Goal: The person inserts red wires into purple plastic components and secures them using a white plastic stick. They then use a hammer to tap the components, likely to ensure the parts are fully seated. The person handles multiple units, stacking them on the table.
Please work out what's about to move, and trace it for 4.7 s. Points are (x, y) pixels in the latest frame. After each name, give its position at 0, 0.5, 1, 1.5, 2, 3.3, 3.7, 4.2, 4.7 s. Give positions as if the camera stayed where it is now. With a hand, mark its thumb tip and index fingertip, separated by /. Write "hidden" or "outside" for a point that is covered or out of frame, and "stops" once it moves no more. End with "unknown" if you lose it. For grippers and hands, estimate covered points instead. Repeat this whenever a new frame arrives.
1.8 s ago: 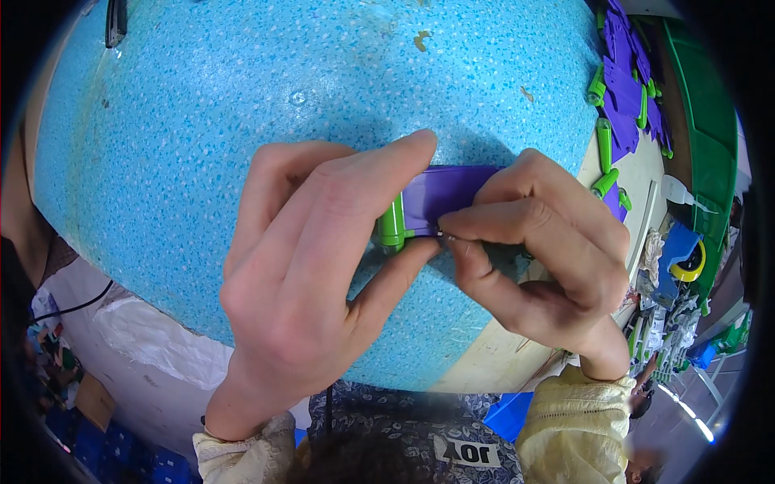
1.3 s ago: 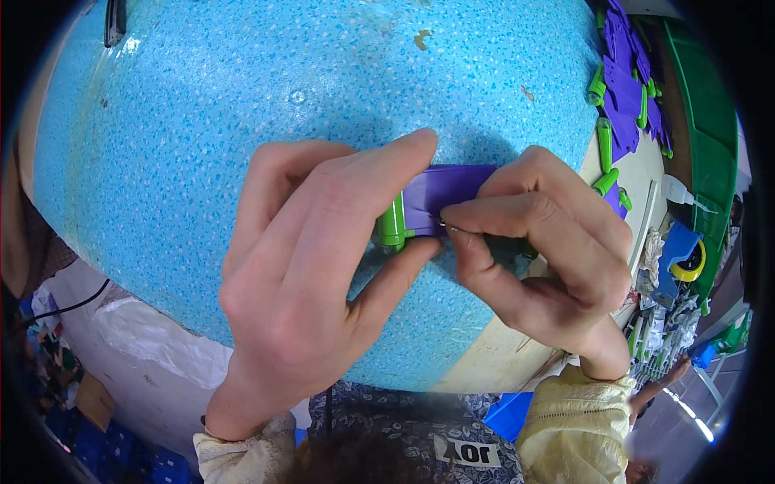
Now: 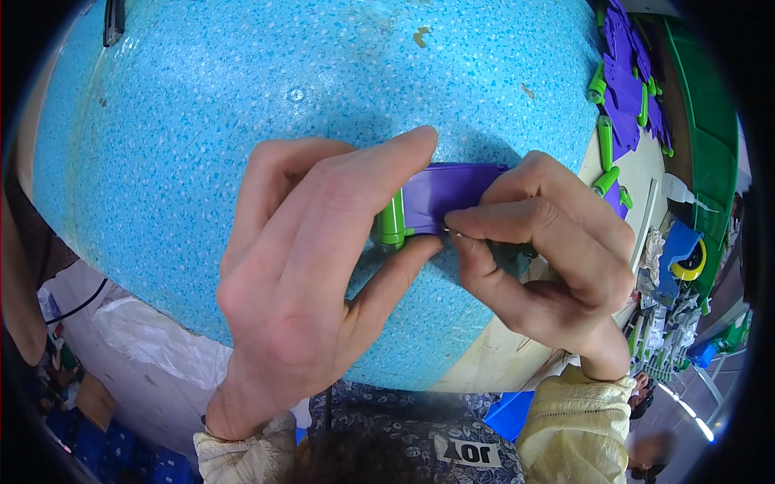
purple wing piece with green tip: (442, 197) (442, 197) (444, 197) (443, 198) (444, 197) (452, 276) (468, 285) (595, 320) (619, 337)
white flat stick: hidden hidden hidden hidden hidden (654, 242) (654, 242) (646, 234) (594, 387)
small metal blade: (453, 232) (451, 232) (448, 243) (449, 238) (455, 230) hidden hidden outside outside
left hand: (405, 238)/(417, 135) (408, 236)/(415, 133) (408, 237)/(415, 135) (407, 237)/(417, 138) (406, 239)/(418, 136) (430, 294)/(422, 239) (442, 308)/(435, 253) (566, 366)/(588, 271) (581, 397)/(600, 325)
right hand: (466, 233)/(467, 218) (464, 237)/(463, 221) (467, 236)/(464, 218) (468, 236)/(464, 218) (469, 236)/(466, 223) outside outside (638, 252)/(649, 242) (554, 392)/(603, 387)

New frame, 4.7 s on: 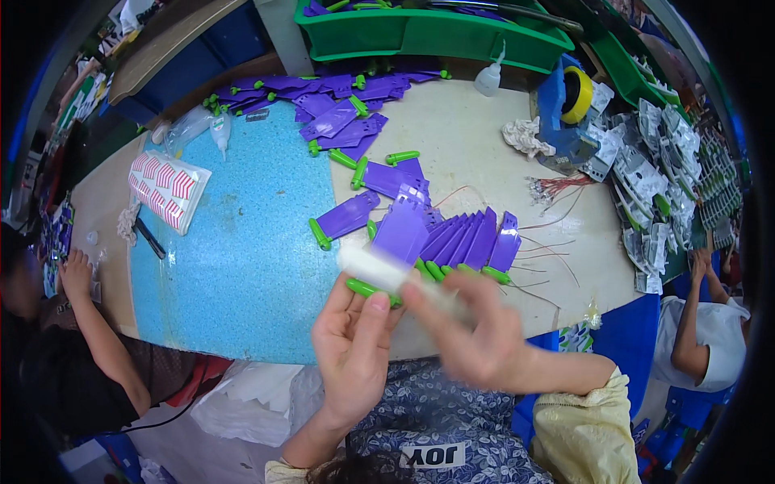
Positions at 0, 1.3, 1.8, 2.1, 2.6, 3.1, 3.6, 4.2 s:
purple wing piece with green tip: (397, 240) (416, 272) (427, 275) (443, 300) (455, 292) (487, 355) (480, 306) (375, 332)
white flat stick: (409, 286) (450, 251) (433, 311) (502, 218) (555, 266) (627, 338) (583, 280) (377, 351)
left hand: (382, 297)/(374, 247) (410, 302)/(404, 256) (422, 318)/(414, 266) (432, 290)/(421, 259) (477, 280)/(448, 225) (504, 357)/(517, 308) (481, 300)/(482, 252) (356, 364)/(350, 327)
right hand: (446, 318)/(413, 279) (459, 312)/(423, 273) (457, 316)/(432, 280) (479, 272)/(476, 261) (498, 302)/(481, 298) (510, 372)/(494, 360) (515, 322)/(505, 311) (398, 383)/(372, 345)

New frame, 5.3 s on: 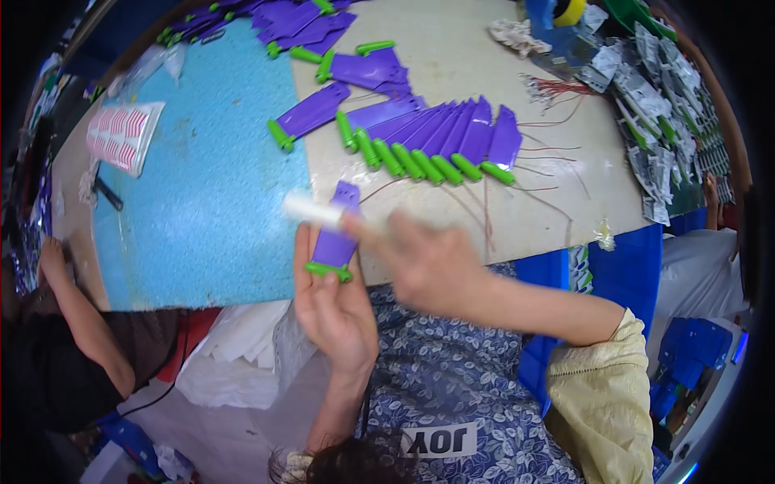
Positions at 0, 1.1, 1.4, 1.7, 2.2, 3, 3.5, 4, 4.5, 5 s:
purple wing piece with green tip: (335, 237) (345, 226) (337, 234) (337, 238) (358, 207) (379, 125) (406, 107) (460, 95) (426, 98) (439, 94)
white flat stick: (351, 224) (350, 255) (352, 214) (383, 138) (383, 178) (358, 176) (465, 8) (462, 22) stops
left hand: (326, 268)/(307, 220) (328, 264)/(307, 224) (331, 266)/(307, 225) (321, 276)/(292, 224) (351, 254)/(317, 175) (372, 193)/(347, 116) (383, 176)/(372, 81) (421, 112)/(449, 87) (386, 59)/(420, 69) (443, 86)/(463, 95)
right hand: (380, 268)/(352, 220) (381, 277)/(348, 231) (391, 268)/(344, 226) (421, 211)/(367, 162) (434, 237)/(368, 181) (427, 195)/(365, 122) (470, 14)/outside (532, 87)/(487, 64) (507, 92)/(466, 90) (508, 129)/(478, 107)

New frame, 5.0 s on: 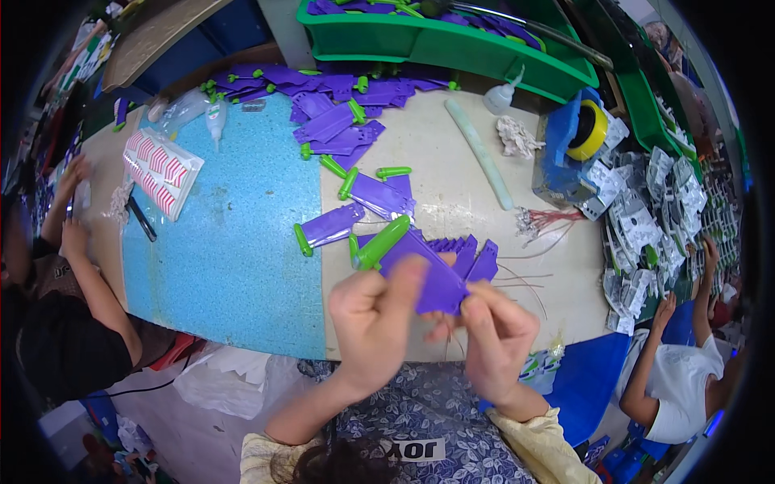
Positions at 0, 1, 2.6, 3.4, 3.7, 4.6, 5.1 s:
stack of purple and green wing pieces: (446, 255) (396, 287) (364, 281) (351, 294) (359, 292) (336, 312) (314, 325)
purple wing piece with green tip: (397, 185) (397, 185) (471, 192) (391, 291) hidden hidden hidden
left hand: (422, 274)/(440, 268) (411, 304)/(395, 271) (386, 304)/(361, 262) (378, 328)/(356, 273) (378, 320)/(358, 269) (316, 340)/(308, 293) (307, 343)/(286, 307)
right hand: (464, 302)/(448, 280) (435, 254)/(436, 212) (460, 222)/(465, 202) (422, 303)/(393, 288) (425, 300)/(411, 280) (391, 303)/(346, 278) (375, 313)/(294, 301)

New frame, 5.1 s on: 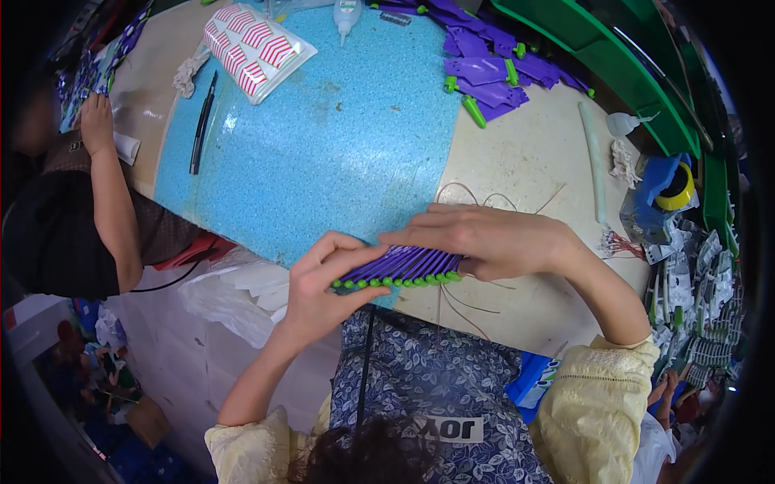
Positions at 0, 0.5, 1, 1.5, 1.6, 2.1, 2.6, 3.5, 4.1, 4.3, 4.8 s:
stack of purple and green wing pieces: (397, 267) (484, 143) (502, 150) (459, 134) (469, 138) (490, 165) (414, 153) outside stops
hammer: hidden (596, 19) (596, 19) (596, 19) (596, 19) (596, 19) (596, 19) (596, 19) (611, 4) (669, 123) (609, 235)
purple wing piece with green tip: hidden hidden hidden hidden (487, 254) (574, 221) (574, 221) (574, 221) (564, 226) (550, 241) (551, 243)
purple wing piece with green tip: hidden hidden hidden hidden hidden hidden (546, 224) (552, 242) (531, 226) (513, 238) (510, 237)
left hand: (379, 284)/(375, 237) (531, 175)/(506, 58) (526, 265)/(503, 129) (507, 224)/(458, 110) (508, 228)/(455, 110) (509, 238)/(482, 139) (467, 202)/(416, 117) unknown
right hand: (465, 274)/(387, 233) (500, 264)/(508, 135) (501, 257)/(538, 136) (478, 245)/(500, 229) (485, 253)/(503, 237) (475, 228)/(538, 195) (534, 216)/(543, 212) (611, 196)/(623, 188) (645, 56)/(649, 62) (660, 173)/(641, 197) (590, 270)/(596, 281)

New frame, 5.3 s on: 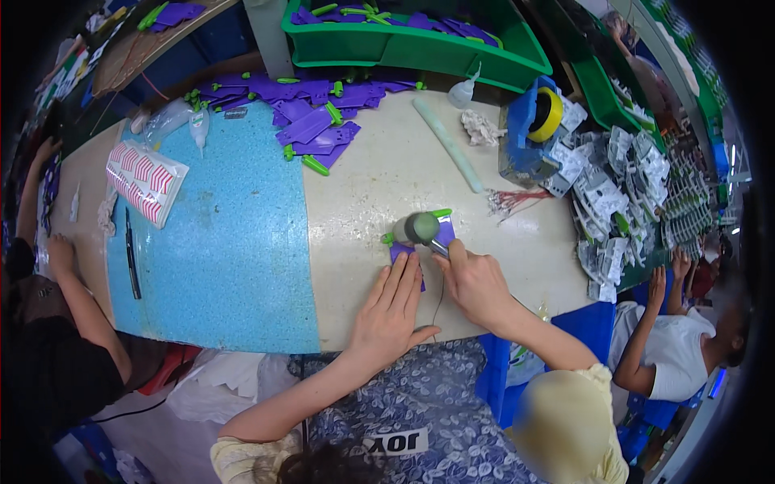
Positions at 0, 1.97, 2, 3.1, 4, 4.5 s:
hammer: (418, 229) (484, 231) (492, 233) (495, 247) (425, 222) (481, 231)
purple wing piece with green tip: (443, 230) hidden hidden (444, 261) (448, 268) (449, 260)
left hand: (435, 329)/(416, 271) (430, 257)/(428, 234) (436, 263)/(435, 240) (442, 321)/(451, 286) (419, 318)/(415, 282) (455, 315)/(452, 283)
right hand: (440, 260)/(455, 255) (479, 266)/(497, 250) (480, 270)/(503, 248) (494, 277)/(500, 280) (437, 260)/(452, 262) (487, 267)/(492, 276)

